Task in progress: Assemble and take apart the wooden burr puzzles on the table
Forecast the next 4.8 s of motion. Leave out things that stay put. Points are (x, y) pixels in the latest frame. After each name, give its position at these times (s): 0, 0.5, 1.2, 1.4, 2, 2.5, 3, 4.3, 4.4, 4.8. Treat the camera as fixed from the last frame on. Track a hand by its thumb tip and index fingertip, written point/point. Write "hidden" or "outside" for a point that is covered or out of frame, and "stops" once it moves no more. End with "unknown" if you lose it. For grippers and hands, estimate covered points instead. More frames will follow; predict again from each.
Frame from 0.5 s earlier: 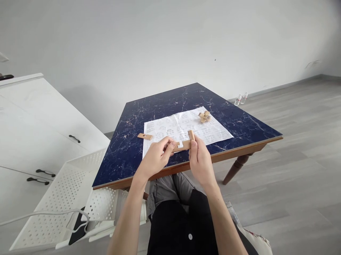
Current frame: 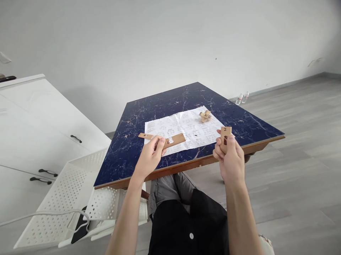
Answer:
flat notched wooden slat marked 1: (174, 140) (177, 137) (180, 136) (176, 134) (147, 125) hidden hidden (148, 132) stops
flat slotted wooden slat marked 2: (225, 138) (198, 142) (185, 143) (181, 144) (149, 133) hidden hidden (148, 137) stops
flat notched wooden slat marked 3: (145, 136) (145, 136) (145, 136) (145, 136) (145, 136) (145, 136) (145, 136) (148, 142) stops
left hand: (168, 139)/(167, 149) (178, 141)/(181, 144) (175, 141)/(175, 145) (172, 140)/(170, 144) (144, 127)/(142, 127) unknown
right hand: (230, 132)/(218, 132) (197, 138)/(194, 144) (182, 144)/(181, 149) (178, 147)/(178, 150) (182, 145)/(181, 145) (181, 148)/(180, 148) (177, 151)/(176, 153) (175, 156)/(175, 159) stops

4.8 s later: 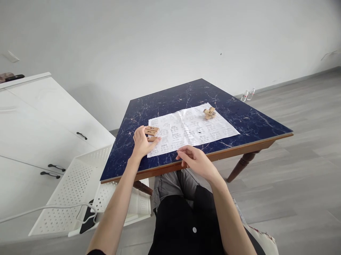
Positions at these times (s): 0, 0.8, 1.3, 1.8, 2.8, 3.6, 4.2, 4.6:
flat notched wooden slat marked 3: (152, 139) (150, 132) stops
light wooden block burr puzzle: (209, 113) (209, 113) (209, 113) (206, 115) (167, 130) (154, 152) (157, 152) (163, 159)
left hand: (158, 139)/(148, 128) (157, 136)/(144, 124) (154, 142)/(141, 132) (150, 147)/(141, 137) (162, 147)/(153, 132) (165, 167)/(158, 142) (169, 166)/(155, 139) (173, 177)/(166, 147)
right hand: (178, 152)/(178, 156) (178, 152)/(178, 156) (180, 149)/(179, 153) (209, 118)/(213, 113) (169, 127)/(176, 135) (156, 157)/(164, 162) (159, 155)/(159, 156) (164, 162)/(165, 165)

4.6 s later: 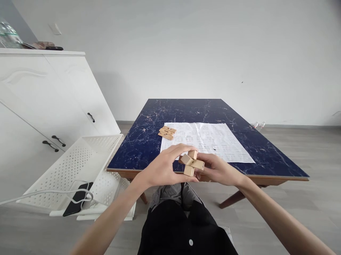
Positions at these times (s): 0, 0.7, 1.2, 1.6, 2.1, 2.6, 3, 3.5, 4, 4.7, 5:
light wooden block burr puzzle: (191, 163) (198, 183) (196, 179) (197, 166) (198, 167) (204, 157) (205, 133) (189, 122) stops
left hand: (199, 184)/(199, 153) (202, 227)/(216, 171) (203, 214)/(213, 169) (212, 192)/(206, 154) (213, 193)/(205, 153) (218, 181)/(211, 147) (215, 149)/(205, 127) (195, 133)/(193, 121) (193, 134)/(192, 126) (194, 134)/(192, 128) (194, 139)/(191, 123)
right hand: (191, 166)/(187, 170) (203, 188)/(199, 200) (192, 186)/(201, 196) (197, 167)/(190, 166) (197, 168)/(192, 170) (201, 161)/(200, 169) (207, 143)/(202, 141) (192, 133)/(188, 134) stops

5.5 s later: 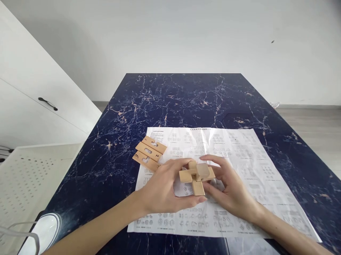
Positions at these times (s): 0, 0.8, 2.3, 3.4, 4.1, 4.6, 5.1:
light wooden block burr puzzle: (197, 176) (197, 182) (197, 176) (192, 174) (196, 179) (195, 175) (184, 172)
left hand: (205, 203)/(197, 167) (207, 211)/(202, 186) (194, 175)/(185, 192) (195, 179)/(187, 191) (193, 171)/(182, 190) (191, 180)/(178, 194) (178, 176)/(162, 185)
right hand: (201, 181)/(198, 162) (202, 191)/(192, 163) (196, 194)/(193, 163) (200, 181)/(195, 166) (194, 198)/(199, 165) (202, 168)/(211, 143) (195, 177)/(194, 151)

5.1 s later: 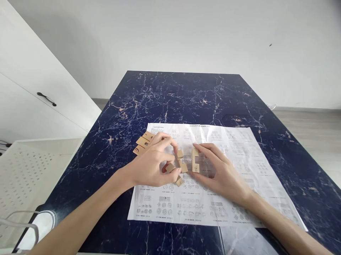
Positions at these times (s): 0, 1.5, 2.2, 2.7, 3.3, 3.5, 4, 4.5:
light wooden block burr puzzle: (182, 166) (196, 156) (173, 133) (160, 137) (150, 135) stops
left hand: (177, 168)/(162, 176) (200, 167)/(201, 151) (179, 135)/(177, 122) (168, 139)/(162, 122) (126, 119)/(130, 122) (129, 121)/(132, 126) (135, 125)/(136, 130) (137, 127)/(137, 131)
right hand: (193, 170)/(192, 146) (204, 153)/(199, 141) (207, 149)/(204, 137) (203, 154)/(200, 142) (204, 156)/(197, 158) (203, 161)/(196, 165) (202, 164)/(194, 168) (203, 164)/(194, 170)

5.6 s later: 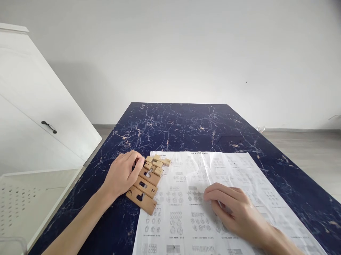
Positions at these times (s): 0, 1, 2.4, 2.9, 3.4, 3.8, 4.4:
flat notched wooden slat marked 1: (150, 176) (152, 178) (167, 208) (172, 202) (210, 183) (209, 172) (208, 173)
flat slotted wooden slat marked 2: (145, 186) (145, 186) (157, 222) (166, 216) (210, 196) (208, 183) (205, 184)
flat notched wooden slat marked 3: (141, 200) (141, 200) hidden hidden hidden (191, 191) (184, 197)
left hand: (143, 159)/(141, 167) (148, 166)/(138, 177) (157, 185)/(149, 201) (160, 180)/(151, 199) (200, 165)/(190, 186) (196, 164)/(192, 178) (186, 207)/(183, 200)
right hand: (214, 198)/(207, 205) (212, 198)/(206, 206) (212, 198)/(205, 204) (210, 199)/(204, 206) (205, 192)/(202, 183) (209, 179)/(208, 179) (208, 180)/(208, 166)

